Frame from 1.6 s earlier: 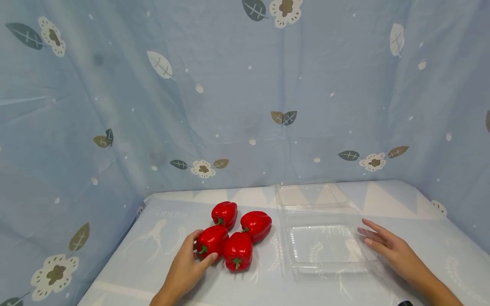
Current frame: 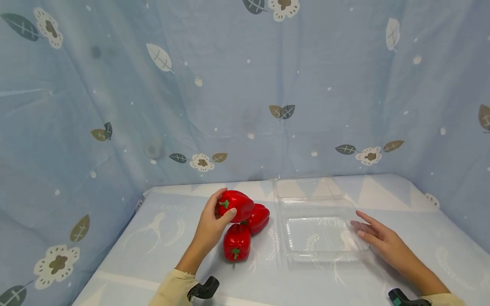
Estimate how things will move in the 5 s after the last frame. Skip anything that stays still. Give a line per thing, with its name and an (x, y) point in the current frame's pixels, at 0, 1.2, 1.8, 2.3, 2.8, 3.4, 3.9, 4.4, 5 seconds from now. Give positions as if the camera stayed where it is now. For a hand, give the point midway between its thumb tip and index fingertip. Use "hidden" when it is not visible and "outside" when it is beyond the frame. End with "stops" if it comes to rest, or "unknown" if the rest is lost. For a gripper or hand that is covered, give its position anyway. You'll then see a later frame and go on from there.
red bell pepper: (236, 206) (266, 200) (277, 203) (286, 202) (288, 200) (292, 202) (304, 207) (311, 210) (317, 213)
left hand: (229, 200) (261, 190) (270, 191) (278, 187) (281, 184) (289, 190) (302, 198) (312, 204) (318, 208)

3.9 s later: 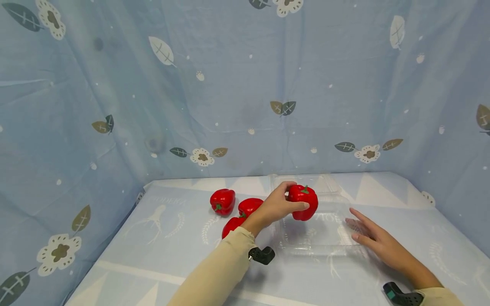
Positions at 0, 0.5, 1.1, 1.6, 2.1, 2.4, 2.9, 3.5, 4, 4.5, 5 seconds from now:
red bell pepper: (302, 202) (309, 205) (315, 209) (318, 211) (321, 211) (322, 212) (325, 212) stops
left hand: (300, 194) (311, 200) (316, 204) (321, 207) (325, 209) (326, 208) (330, 209) stops

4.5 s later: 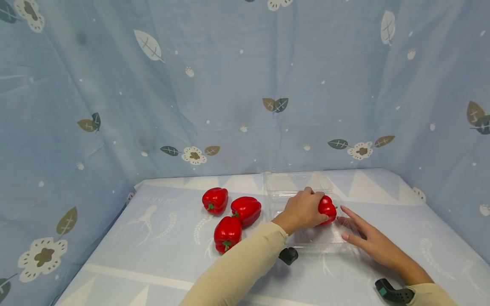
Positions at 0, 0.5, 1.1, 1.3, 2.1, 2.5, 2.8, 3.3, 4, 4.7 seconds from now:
left hand: (324, 208) (325, 208) (309, 211) (300, 217) (235, 211) (221, 215) (221, 220) (223, 228) (220, 225) (218, 218)

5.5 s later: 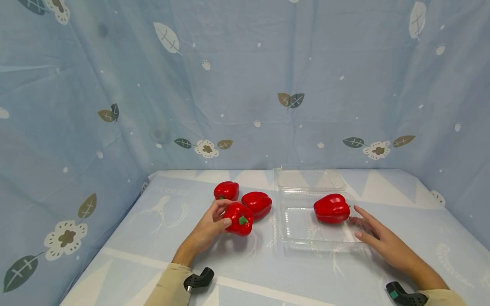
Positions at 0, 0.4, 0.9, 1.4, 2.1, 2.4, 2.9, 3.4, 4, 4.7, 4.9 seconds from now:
red bell pepper: (238, 218) (238, 216) (238, 210) (243, 210) (246, 201) (256, 199) (266, 194) (271, 192) (279, 188) (291, 189) (294, 191)
left hand: (230, 211) (232, 205) (233, 206) (238, 207) (240, 199) (249, 196) (260, 191) (266, 187) (275, 183) (290, 185) (293, 186)

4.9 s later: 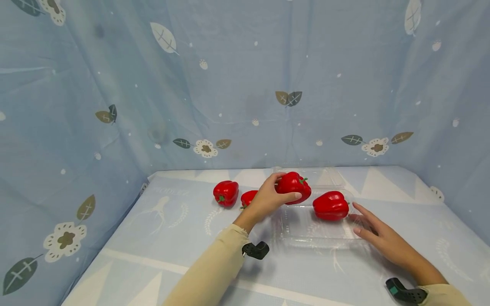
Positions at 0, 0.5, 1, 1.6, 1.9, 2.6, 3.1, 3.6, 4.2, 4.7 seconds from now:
red bell pepper: (293, 189) (298, 190) (300, 194) (299, 197) (298, 200) (298, 203) stops
left hand: (292, 184) (298, 184) (302, 190) (302, 195) (302, 198) (302, 202) stops

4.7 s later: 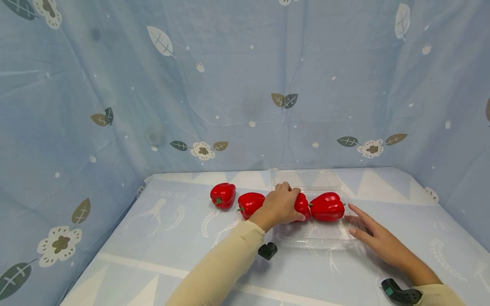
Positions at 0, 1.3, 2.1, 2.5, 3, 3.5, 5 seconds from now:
red bell pepper: (223, 196) (223, 196) (223, 196) (223, 196) (224, 195) (224, 193) (241, 189)
left hand: (300, 205) (255, 187) (219, 186) (222, 190) (223, 194) (220, 191) (235, 186)

